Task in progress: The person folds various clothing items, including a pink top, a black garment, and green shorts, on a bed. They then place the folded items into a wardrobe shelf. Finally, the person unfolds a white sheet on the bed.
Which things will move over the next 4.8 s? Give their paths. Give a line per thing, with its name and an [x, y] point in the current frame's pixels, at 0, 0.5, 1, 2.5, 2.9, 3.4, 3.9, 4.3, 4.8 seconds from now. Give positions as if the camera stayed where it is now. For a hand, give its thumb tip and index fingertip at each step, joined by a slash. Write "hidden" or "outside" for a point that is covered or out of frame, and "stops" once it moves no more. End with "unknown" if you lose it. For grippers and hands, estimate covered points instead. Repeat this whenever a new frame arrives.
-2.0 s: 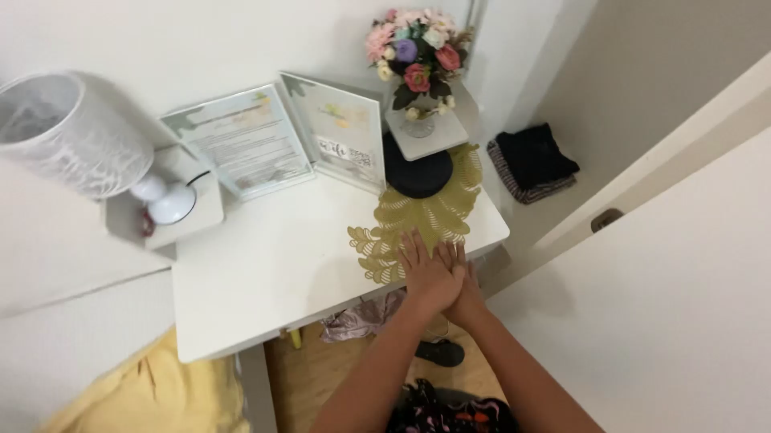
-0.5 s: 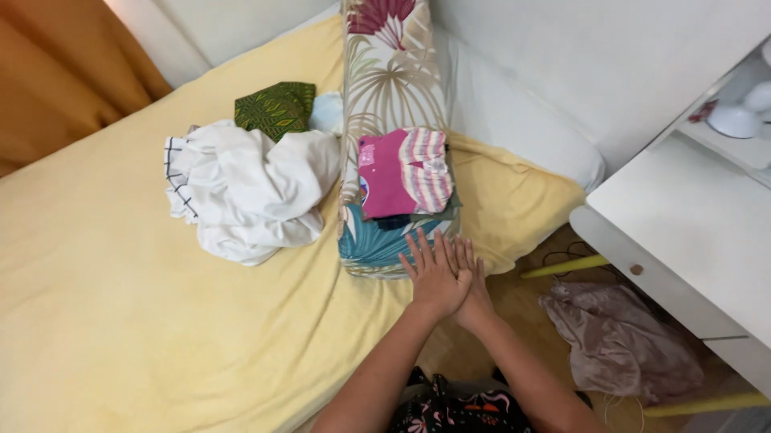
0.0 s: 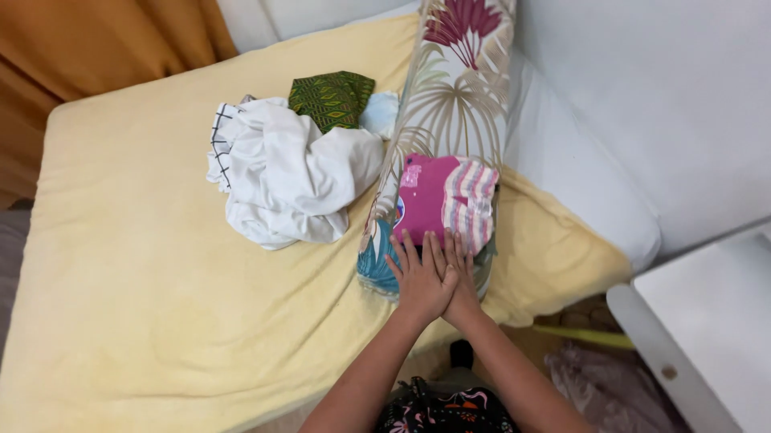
pink top with striped sleeves: [445, 202] [445, 202] [445, 202] [458, 207] [462, 202] [490, 172] [482, 196] [464, 208] [470, 255]
left hand: [452, 269]/[426, 233] [469, 188]/[443, 172] [464, 186]/[447, 163] [440, 172]/[423, 170] [465, 175]/[451, 151] [505, 139]/[481, 111] [474, 149]/[467, 142] [442, 175]/[441, 165] [435, 217]/[441, 205]
right hand: [419, 278]/[434, 234] [451, 203]/[456, 168] [460, 189]/[458, 166] [497, 200]/[509, 181] [499, 198]/[507, 180] [526, 184]/[518, 181] [561, 150]/[524, 153] [518, 178]/[506, 169] [519, 242]/[514, 229]

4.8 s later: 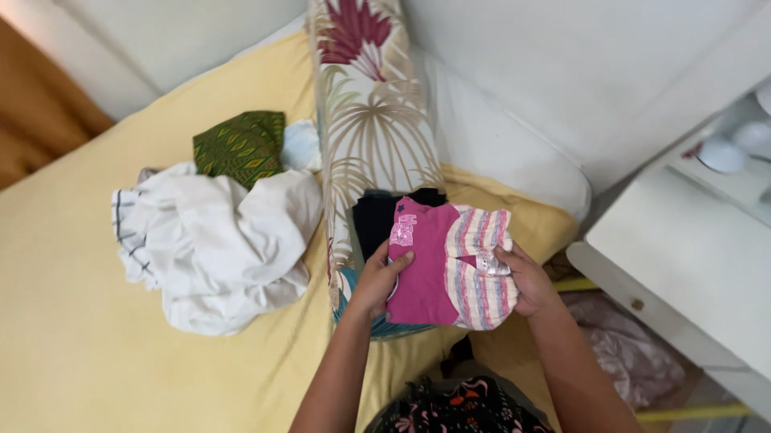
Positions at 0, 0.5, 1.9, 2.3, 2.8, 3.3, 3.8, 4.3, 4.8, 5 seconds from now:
pink top with striped sleeves: [447, 265] [478, 314] outside outside outside outside outside outside outside outside
left hand: [411, 254]/[410, 236] [440, 293]/[441, 275] [744, 362]/[744, 350] outside outside outside outside outside outside outside
right hand: [496, 249]/[486, 235] [528, 301]/[518, 284] outside outside outside outside outside outside outside outside

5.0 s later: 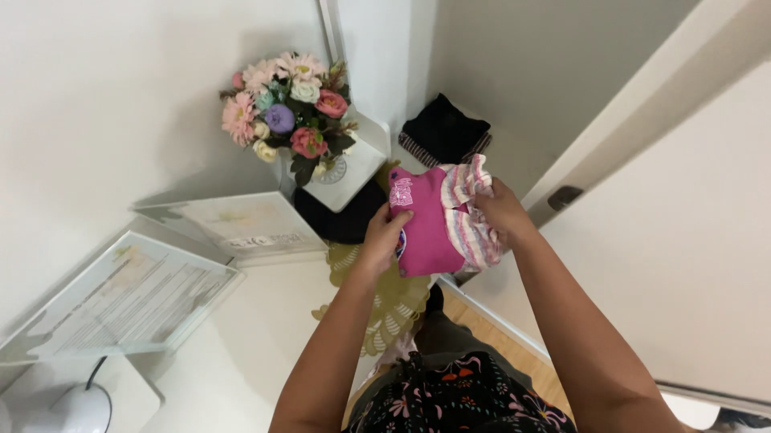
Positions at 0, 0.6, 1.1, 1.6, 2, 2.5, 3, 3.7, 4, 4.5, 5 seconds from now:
pink top with striped sleeves: [443, 220] [425, 135] [429, 119] [424, 114] [417, 101] [424, 95] [408, 94] stops
left hand: [409, 213]/[408, 200] [416, 156]/[415, 147] [423, 145]/[416, 139] [423, 144]/[413, 140] [417, 134]/[408, 130] [419, 149]/[409, 131] [410, 150]/[400, 144] [422, 148]/[415, 137] [416, 160]/[403, 149] [358, 214]/[330, 183] [315, 327]/[283, 301]
right hand: [473, 197]/[471, 183] [451, 128]/[463, 117] [456, 108]/[467, 98] [454, 104]/[459, 93] [445, 91]/[450, 78] [410, 143]/[403, 117] [415, 152]/[420, 128] [400, 168]/[422, 135] [394, 183]/[415, 146] [360, 222]/[357, 190] [336, 318]/[314, 287]

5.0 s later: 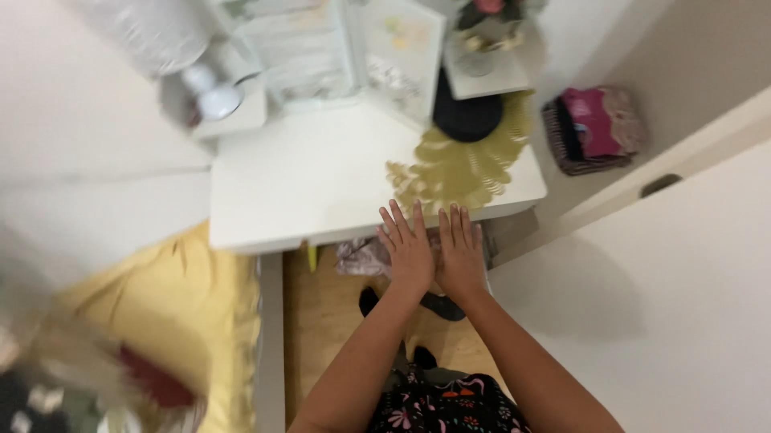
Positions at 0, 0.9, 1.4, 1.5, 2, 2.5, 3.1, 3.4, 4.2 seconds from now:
folded black garment with white tag: [22, 403] [22, 403] [22, 403] [22, 403] [22, 403] [22, 403] [22, 403] [22, 403] [39, 429]
left hand: [417, 243]/[414, 201] outside outside outside outside outside outside outside outside
right hand: [438, 251]/[445, 212] outside/[176, 404] outside outside outside outside outside outside outside

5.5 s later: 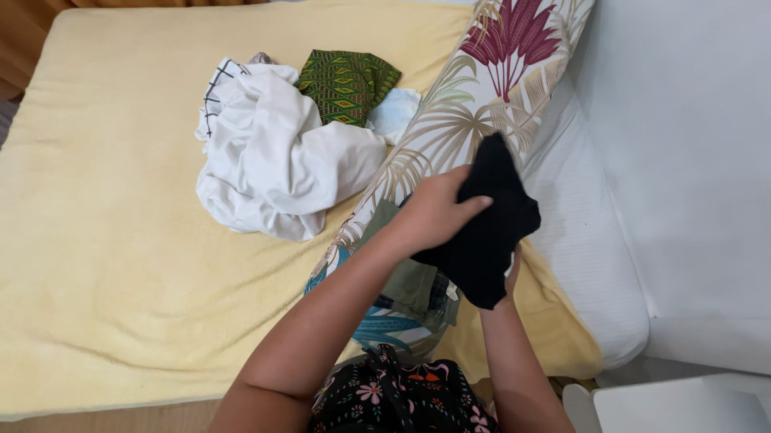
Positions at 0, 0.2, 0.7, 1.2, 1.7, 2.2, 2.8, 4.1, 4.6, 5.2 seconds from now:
folded black garment with white tag: [482, 226] [445, 240] [419, 258] [440, 313] [434, 419] outside outside outside outside outside
left hand: [487, 202]/[475, 171] [430, 215]/[418, 197] [391, 241]/[398, 233] [410, 285]/[427, 278] [433, 386]/[453, 383] outside outside outside outside outside
right hand: [517, 236]/[492, 221] [516, 226]/[479, 212] [447, 265]/[448, 241] [462, 337]/[479, 305] outside outside outside outside outside outside

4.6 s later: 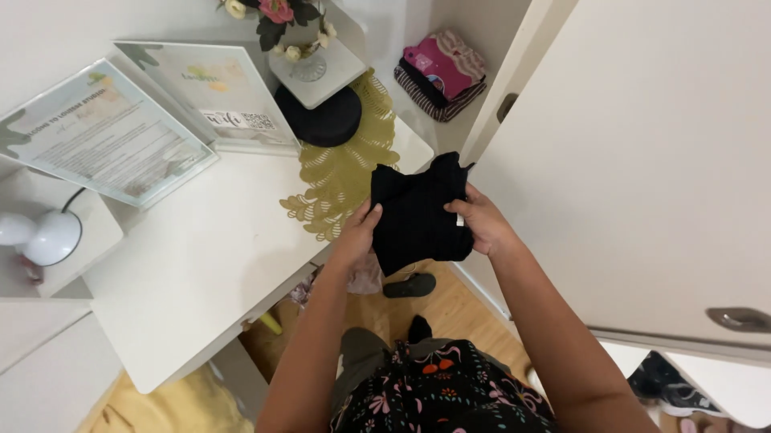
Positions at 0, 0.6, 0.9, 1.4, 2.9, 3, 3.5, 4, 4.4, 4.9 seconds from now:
folded black garment with white tag: [419, 216] [404, 202] [393, 197] [385, 165] [421, 55] [420, 54] [425, 46] [412, 39] [414, 33] [414, 33]
left hand: [380, 207]/[382, 194] [363, 183]/[370, 171] [354, 176]/[362, 168] [349, 146]/[359, 137] [402, 51]/[399, 43] [400, 49]/[398, 43] [406, 48]/[399, 43] [400, 54]/[387, 52] [405, 61]/[404, 56] [403, 73]/[395, 69]
right hand: [448, 211]/[442, 185] [427, 198]/[427, 175] [418, 193]/[418, 171] [405, 158]/[408, 139] [438, 40]/[450, 26] [437, 42]/[451, 26] [445, 34]/[450, 15] [431, 29]/outside [417, 84]/[426, 61] [409, 94]/[425, 72]

